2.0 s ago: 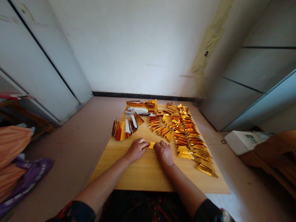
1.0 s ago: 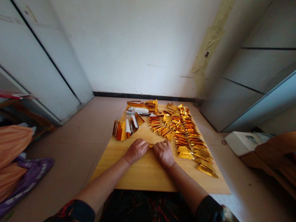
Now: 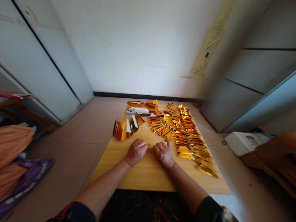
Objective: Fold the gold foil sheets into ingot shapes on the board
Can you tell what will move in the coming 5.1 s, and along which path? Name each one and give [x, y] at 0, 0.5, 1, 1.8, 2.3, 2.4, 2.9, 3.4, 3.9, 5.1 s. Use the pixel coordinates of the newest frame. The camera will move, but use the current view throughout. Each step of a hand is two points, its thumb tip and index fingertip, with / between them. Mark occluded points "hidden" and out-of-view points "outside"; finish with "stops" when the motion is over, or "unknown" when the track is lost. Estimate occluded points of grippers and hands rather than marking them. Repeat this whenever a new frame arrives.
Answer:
left hand: [147, 145]/[147, 150] [149, 148]/[148, 149] [149, 147]/[146, 152] [145, 156]/[149, 154] [148, 159]/[152, 151] [148, 159]/[151, 152] [148, 160]/[151, 152] [146, 160]/[150, 152] [147, 153]/[149, 152] [147, 154]/[149, 151]
right hand: [155, 146]/[155, 151] [155, 146]/[156, 151] [155, 147]/[155, 151] [155, 154]/[156, 155] [152, 163]/[153, 152] [153, 165]/[154, 152] [156, 163]/[157, 153] [150, 164]/[151, 154] [154, 157]/[152, 156] [153, 154]/[153, 154]

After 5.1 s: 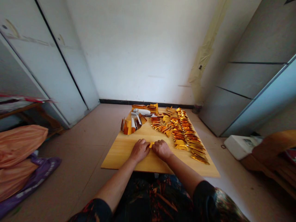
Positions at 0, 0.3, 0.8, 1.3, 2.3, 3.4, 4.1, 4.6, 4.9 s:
left hand: [149, 147]/[150, 145] [149, 147]/[150, 145] [150, 146]/[150, 144] [148, 144]/[150, 142] [148, 145]/[150, 141] [149, 146]/[151, 143] [148, 146]/[150, 140] [150, 145]/[151, 138] [152, 146]/[151, 136]

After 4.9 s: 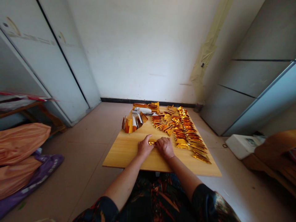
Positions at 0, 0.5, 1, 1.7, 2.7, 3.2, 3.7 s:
gold foil ingot piece: [152, 142] [153, 142] [152, 142] [151, 142] [150, 141] [180, 127] [187, 123]
left hand: [153, 144]/[152, 135] [151, 144]/[151, 135] [152, 145]/[150, 135] [148, 146]/[147, 136] [144, 143]/[147, 138] [147, 142]/[148, 135] [147, 144]/[149, 139]
right hand: [157, 141]/[158, 144] [157, 141]/[158, 144] [157, 142]/[158, 144] [157, 143]/[157, 144] [159, 140]/[159, 144] [179, 128]/[179, 132] [184, 124]/[184, 127]

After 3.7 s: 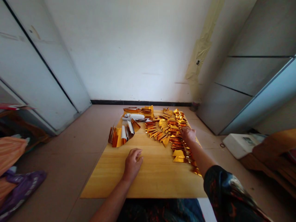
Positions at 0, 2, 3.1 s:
white-backed gold foil sheet: [124, 133] [124, 132] [118, 140]
left hand: [140, 158]/[142, 151] [129, 140]/[127, 140] [121, 146]/[122, 149]
right hand: [182, 129]/[182, 133] [148, 157]/[149, 160] [148, 157]/[149, 160]

